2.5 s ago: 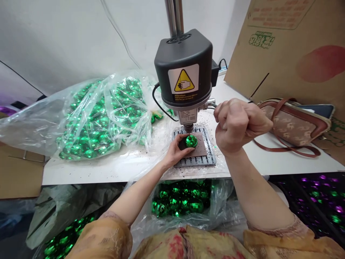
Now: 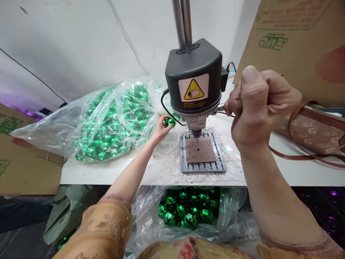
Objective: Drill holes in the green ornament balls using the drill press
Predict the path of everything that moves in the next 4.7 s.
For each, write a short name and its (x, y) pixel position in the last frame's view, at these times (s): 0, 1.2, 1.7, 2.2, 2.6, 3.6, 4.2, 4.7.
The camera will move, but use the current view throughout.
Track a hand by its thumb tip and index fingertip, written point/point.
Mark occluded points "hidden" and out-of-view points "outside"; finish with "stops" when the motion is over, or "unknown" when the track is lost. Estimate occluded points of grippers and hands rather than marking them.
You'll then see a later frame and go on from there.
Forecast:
green faceted ornament ball: hidden (188, 141) outside hidden hidden hidden hidden hidden
green faceted ornament ball: hidden (168, 131) (168, 131) (168, 131) (167, 133) (189, 141) (196, 145) (199, 145)
drill press lever with red knob: (229, 106) (238, 109) (242, 100) (265, 104) (246, 107) (233, 110) (236, 110) (233, 110)
right hand: (247, 71)/(250, 109) (251, 74)/(246, 110) (225, 77)/(222, 89) (261, 71)/(254, 108) (251, 78)/(243, 117) (252, 77)/(246, 116) (254, 79)/(247, 116) (250, 84)/(247, 117)

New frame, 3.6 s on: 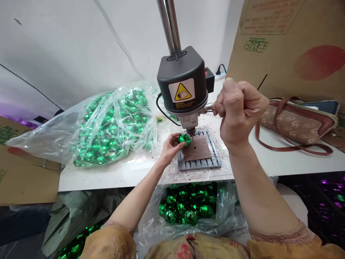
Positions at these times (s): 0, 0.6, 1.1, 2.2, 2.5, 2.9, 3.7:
green faceted ornament ball: (185, 140) (192, 143) (195, 144) (195, 144) (195, 143) (189, 176) hidden
drill press lever with red knob: (217, 107) (219, 107) (217, 108) (216, 115) (216, 114) (216, 109) (212, 108)
left hand: (187, 142)/(181, 135) (196, 148)/(192, 138) (199, 149)/(192, 139) (199, 149)/(193, 139) (200, 149)/(193, 139) (195, 184)/(190, 170) (109, 141)/(93, 145)
right hand: (227, 79)/(229, 112) (227, 81)/(230, 112) (226, 85)/(230, 113) (222, 117)/(236, 135) (226, 108)/(233, 130) (223, 70)/(234, 98) (224, 81)/(224, 111)

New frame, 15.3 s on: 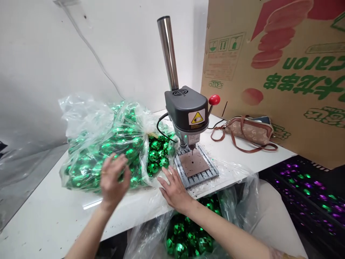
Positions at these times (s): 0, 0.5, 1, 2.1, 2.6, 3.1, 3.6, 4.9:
wide-open clear plastic bag of green balls: (194, 232) (194, 232) (201, 229) (206, 231) (207, 230) (207, 227) (208, 222) (208, 222)
left hand: (127, 168)/(126, 160) (184, 195)/(191, 189) outside/(176, 240) outside outside (182, 166)/(179, 161) (160, 154)/(158, 152) (176, 160)/(176, 159)
right hand: (162, 188)/(156, 178) (217, 229)/(207, 230) (242, 227)/(240, 236) (184, 230)/(172, 219) (179, 205)/(176, 198) unknown

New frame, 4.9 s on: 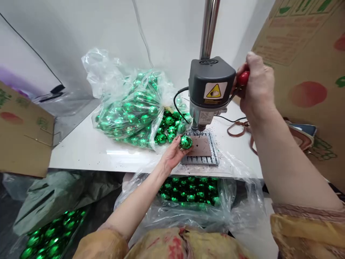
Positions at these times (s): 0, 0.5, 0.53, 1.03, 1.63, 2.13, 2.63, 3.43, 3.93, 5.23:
green faceted ornament ball: (185, 143) (188, 138) (189, 138) (195, 138) (198, 139) (199, 142) (199, 142) (199, 141) (199, 142) hidden
drill press lever with red knob: hidden hidden hidden (239, 83) (240, 82) (241, 82) (239, 100) (234, 110) (232, 115) (236, 101)
left hand: (181, 136)/(182, 135) (187, 135)/(183, 132) (187, 135)/(184, 132) (196, 138)/(193, 131) (201, 144)/(198, 134) (203, 146)/(198, 137) (203, 146)/(197, 137) (204, 146)/(197, 137) (204, 146)/(197, 137) (176, 135)/(175, 129)

